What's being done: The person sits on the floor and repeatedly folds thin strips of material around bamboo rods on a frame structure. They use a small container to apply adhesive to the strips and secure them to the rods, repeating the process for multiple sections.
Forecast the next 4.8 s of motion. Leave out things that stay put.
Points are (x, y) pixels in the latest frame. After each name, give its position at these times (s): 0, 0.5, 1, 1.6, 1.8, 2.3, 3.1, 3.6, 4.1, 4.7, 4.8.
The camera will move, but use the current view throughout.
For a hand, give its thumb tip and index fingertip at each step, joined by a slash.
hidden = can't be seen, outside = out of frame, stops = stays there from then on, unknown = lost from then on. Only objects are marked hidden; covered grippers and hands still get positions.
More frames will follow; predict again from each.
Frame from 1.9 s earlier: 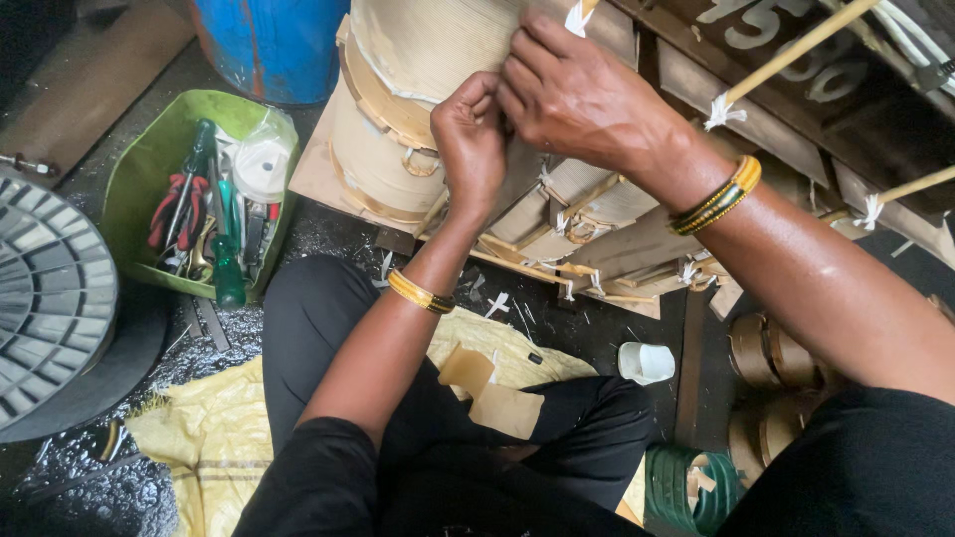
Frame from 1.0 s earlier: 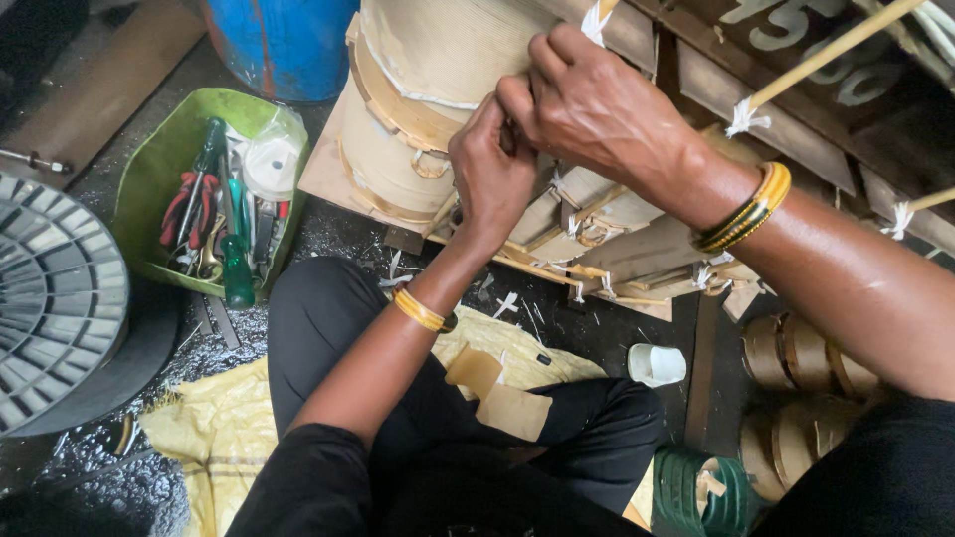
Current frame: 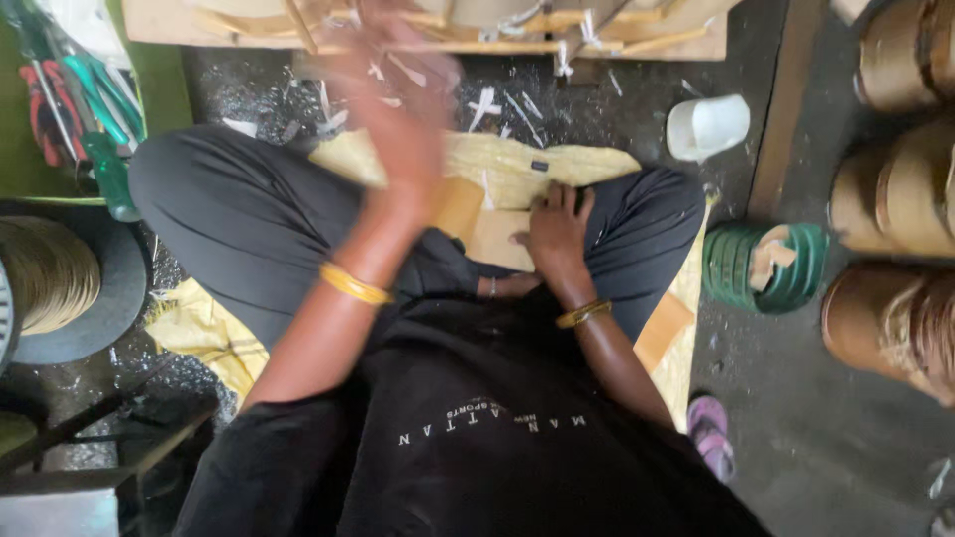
tan paper strip: (489, 231) (578, 248) (628, 236) (603, 260) (598, 262) (609, 261) (618, 267) (603, 264) (604, 267) (564, 230) (471, 200)
left hand: (493, 113)/(479, 84) (533, 234)/(542, 208) (596, 188)/(604, 183) (570, 220)/(577, 215) (574, 222)/(582, 217) (580, 226)/(593, 207) (573, 226)/(588, 227) (563, 233)/(577, 235) (581, 247)/(601, 241) (459, 233)/(470, 226) (411, 230)/(422, 213)
right hand: (518, 237)/(542, 206) (639, 252)/(645, 248) (695, 278)/(701, 269) (668, 294)/(664, 288) (648, 290)/(656, 282) (662, 291)/(668, 286) (679, 311)/(683, 304) (669, 293)/(666, 287) (643, 283)/(646, 278) (685, 231)/(685, 225) (742, 200)/(744, 185)

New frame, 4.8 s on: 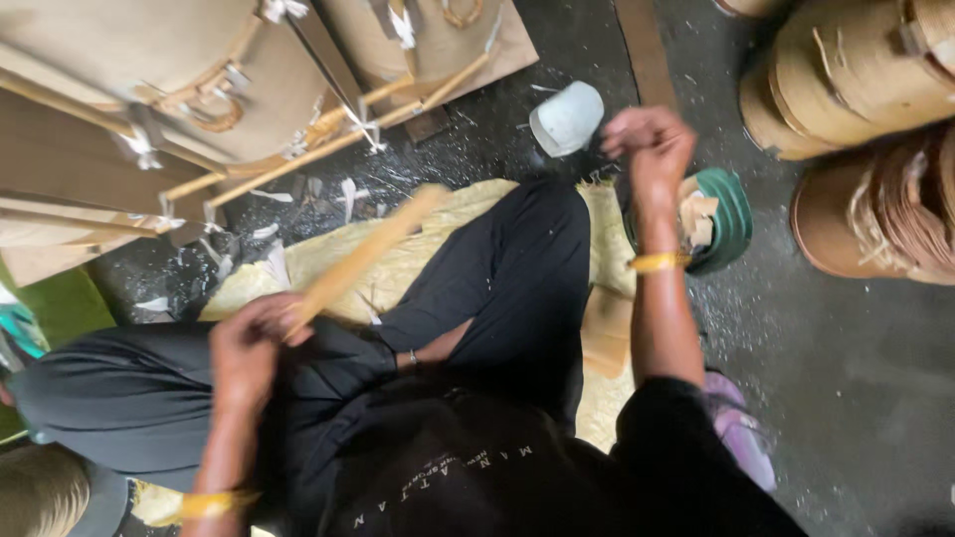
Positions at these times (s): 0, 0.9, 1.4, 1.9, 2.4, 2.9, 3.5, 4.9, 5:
tan paper strip: (363, 258) (383, 234) (469, 249) (472, 221) (511, 61) outside outside outside outside
left hand: (299, 317)/(303, 298) (365, 257)/(376, 237) (473, 142)/(478, 106) (457, 121)/(447, 72) outside outside outside outside outside
right hand: (610, 144)/(599, 131) (595, 136)/(586, 79) (555, 178)/(524, 162) (518, 119)/(502, 84) outside outside outside outside outside

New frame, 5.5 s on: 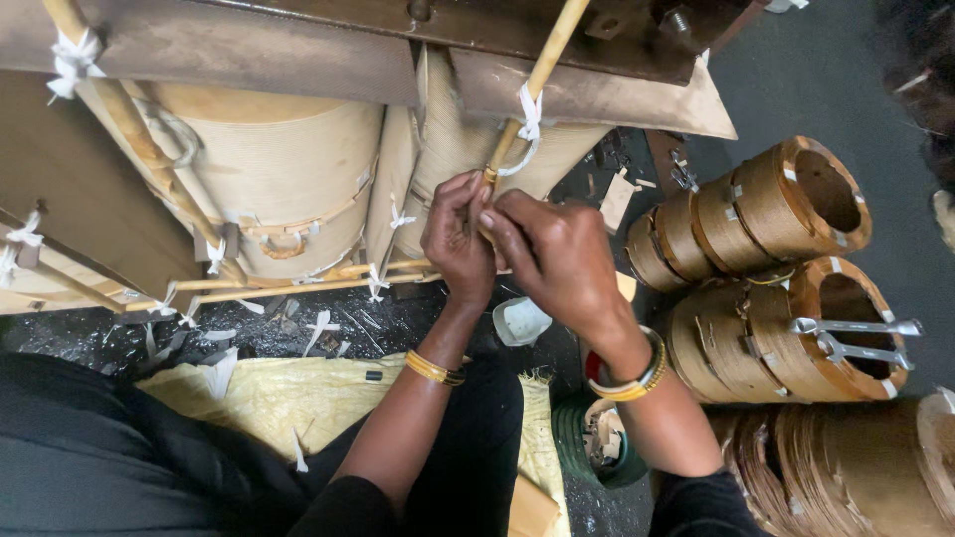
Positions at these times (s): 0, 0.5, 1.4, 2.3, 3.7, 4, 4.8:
tan paper strip: (489, 224) (464, 244) (422, 205) (424, 193) (460, 131) (520, 167) (455, 211)
left hand: (483, 193)/(478, 182) (469, 190)/(473, 185) (490, 180)/(492, 154) (501, 173)/(505, 153) (503, 175)/(521, 137) (493, 176)/(506, 129) (490, 189)/(498, 169)
right hand: (490, 216)/(497, 221) (471, 202)/(466, 200) (526, 168)/(521, 166) (535, 175)/(536, 148) (548, 188)/(563, 153) (539, 181)/(548, 157) (433, 223)/(439, 235)

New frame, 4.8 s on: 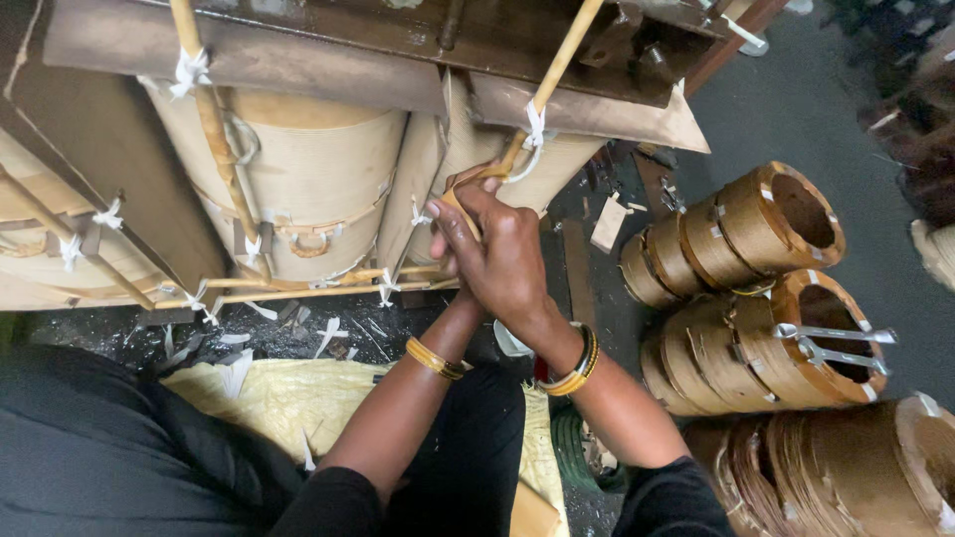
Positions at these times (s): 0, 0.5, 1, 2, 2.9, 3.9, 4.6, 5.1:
tan paper strip: (461, 207) (465, 154) (455, 149) (526, 173) (454, 157) (524, 153) (485, 189) (478, 144)
left hand: (493, 191)/(499, 173) (487, 171)/(490, 163) (499, 167)/(501, 153) (506, 170)/(504, 143) (484, 161)/(480, 158) (502, 147)/(500, 143) (499, 176)/(494, 163) (472, 148)/(483, 161)
right hand: (442, 213)/(448, 225) (503, 165)/(523, 160) (515, 163)/(518, 142) (540, 199)/(560, 190) (512, 167)/(527, 150) (518, 176)/(538, 154) (487, 172)/(490, 174) (488, 152)/(508, 155)

